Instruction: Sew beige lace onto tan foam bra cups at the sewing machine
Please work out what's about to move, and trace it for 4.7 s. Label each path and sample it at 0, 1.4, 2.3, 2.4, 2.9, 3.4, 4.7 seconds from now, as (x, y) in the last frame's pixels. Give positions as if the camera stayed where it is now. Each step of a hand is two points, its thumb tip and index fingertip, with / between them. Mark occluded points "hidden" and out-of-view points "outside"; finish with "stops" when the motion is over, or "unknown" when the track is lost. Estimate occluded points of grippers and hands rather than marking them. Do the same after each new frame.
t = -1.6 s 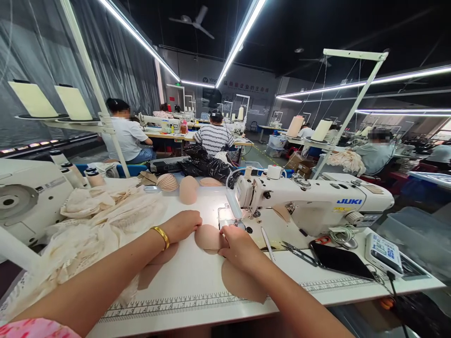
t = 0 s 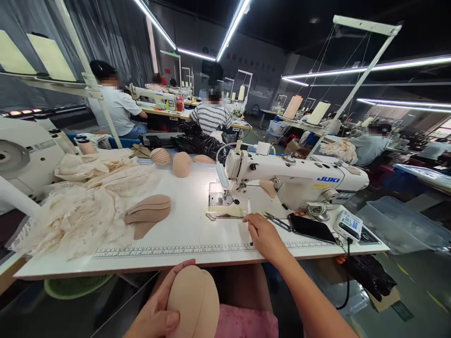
stack of tan foam bra cups: hidden (212, 333) (207, 325) (208, 326) (212, 327) stops
white marking pen: (249, 214) (252, 287) (272, 286) (270, 280) (262, 282) (267, 286) (258, 291)
right hand: (250, 224)/(241, 222) (245, 301)/(238, 283) (269, 284)/(261, 282) (272, 272)/(263, 281) (266, 268)/(260, 288) (269, 275)/(261, 292) (260, 278)/(254, 298)

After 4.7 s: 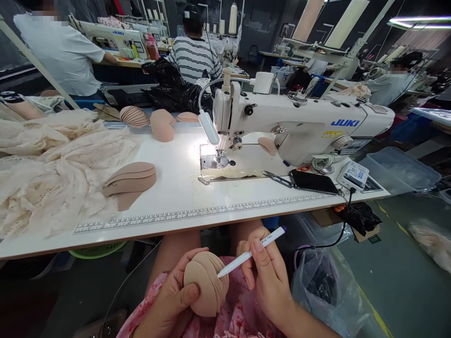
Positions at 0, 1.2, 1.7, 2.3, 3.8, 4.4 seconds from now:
stack of tan foam bra cups: (206, 284) (206, 281) (201, 278) (189, 251) (193, 261) (194, 263)
white marking pen: (252, 252) (250, 254) (221, 263) (253, 251) (246, 232) (244, 236)
left hand: (197, 284)/(204, 251) (198, 281)/(205, 249) (206, 299)/(192, 231) (173, 249)/(185, 227) (189, 275)/(188, 231) (192, 277)/(190, 230)
right hand: (255, 237)/(249, 256) (251, 243)/(243, 259) (212, 286)/(210, 258) (236, 248)/(233, 237) (246, 223)/(237, 236) (243, 228)/(233, 241)

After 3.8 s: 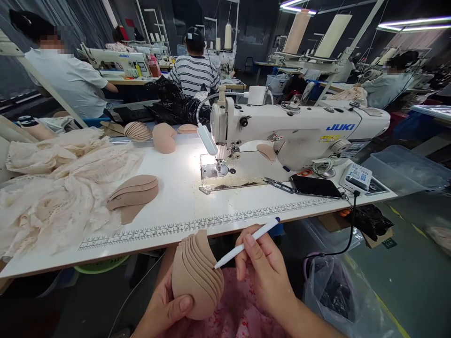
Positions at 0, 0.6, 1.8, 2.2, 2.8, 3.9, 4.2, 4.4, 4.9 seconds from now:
stack of tan foam bra cups: (197, 274) (198, 276) (162, 191) (133, 161) (139, 158) stops
stack of tan foam bra cups: (133, 194) (133, 194) (133, 194) (133, 194) (181, 197) (214, 295) (222, 308) (222, 322) (225, 310)
white marking pen: (247, 243) (245, 247) (261, 237) (249, 233) (231, 228) (229, 256) (234, 257) (237, 264) (247, 260)
left hand: (192, 289)/(191, 242) (194, 292)/(193, 241) (154, 199)/(153, 176) (136, 172)/(125, 153) (166, 211)/(183, 185) (226, 297)/(217, 252) (211, 282)/(224, 271) (216, 303)/(224, 274) (209, 277)/(219, 257)
right hand: (248, 233)/(239, 247) (244, 239)/(235, 253) (262, 229)/(254, 237) unknown

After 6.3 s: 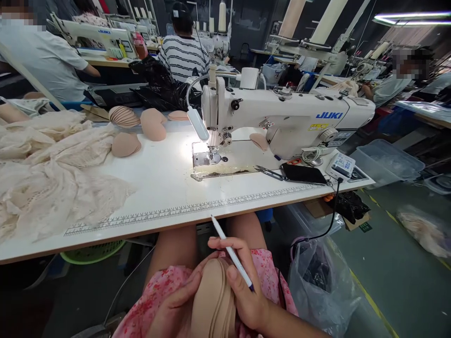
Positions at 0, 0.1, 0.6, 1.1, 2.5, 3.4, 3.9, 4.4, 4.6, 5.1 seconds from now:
stack of tan foam bra cups: (214, 299) (211, 296) (195, 274) (194, 274) (197, 268) stops
white marking pen: (233, 253) (228, 257) (248, 259) (249, 239) (244, 246) (242, 256) (237, 256) (236, 250) (241, 250) (234, 257)
left hand: (203, 271)/(213, 249) (199, 272)/(211, 247) (173, 267)/(191, 246) (172, 265)/(186, 243) (180, 257)/(203, 243) (183, 255)/(202, 235) (185, 254)/(202, 237) (184, 257)/(203, 236) (184, 256)/(201, 233) (190, 257)/(202, 232)
right hand: (232, 273)/(219, 248) (232, 272)/(218, 247) (233, 274)/(237, 252) (245, 230)/(239, 244) (241, 238)/(234, 251) (237, 251)/(227, 262) (236, 251)/(225, 262) (233, 244)/(225, 255) (236, 244)/(228, 255) (228, 256)/(218, 264)

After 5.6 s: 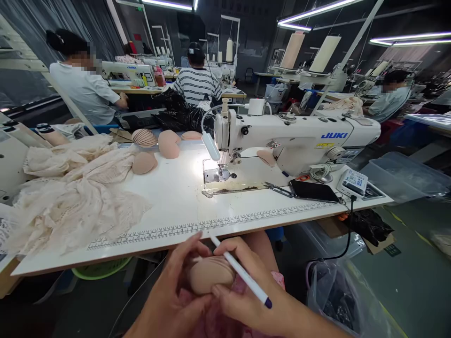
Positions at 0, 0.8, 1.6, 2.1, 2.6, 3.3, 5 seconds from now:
stack of tan foam bra cups: (211, 275) (202, 272) (202, 272) (201, 271) (202, 271) (203, 272) (172, 161)
white marking pen: (240, 270) (263, 247) (260, 246) (259, 249) (253, 252) (253, 256) (346, 182)
left hand: (204, 297)/(184, 235) (190, 268)/(193, 244) (194, 268)/(195, 243) (195, 269)/(195, 242) (197, 272)/(199, 243) (199, 272)/(200, 241) (283, 167)/(284, 172)
right hand: (219, 288)/(221, 254) (258, 240)/(250, 249) (255, 240)/(249, 254) (253, 244)/(247, 259) (249, 245)/(243, 259) (247, 250)/(242, 264) (336, 176)/(318, 183)

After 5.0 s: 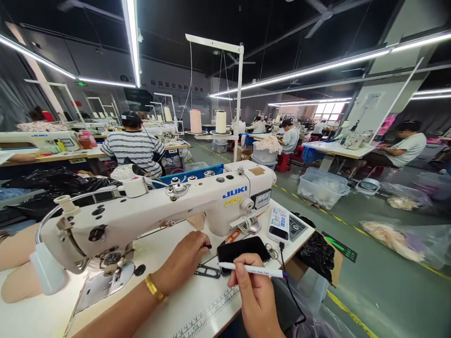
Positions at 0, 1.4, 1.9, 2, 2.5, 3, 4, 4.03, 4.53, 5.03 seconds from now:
white marking pen: (252, 269) hidden hidden hidden (109, 330) stops
black thread snips: (207, 271) hidden hidden hidden (182, 285) outside outside outside outside outside
left hand: (205, 244)/(209, 249) outside unknown

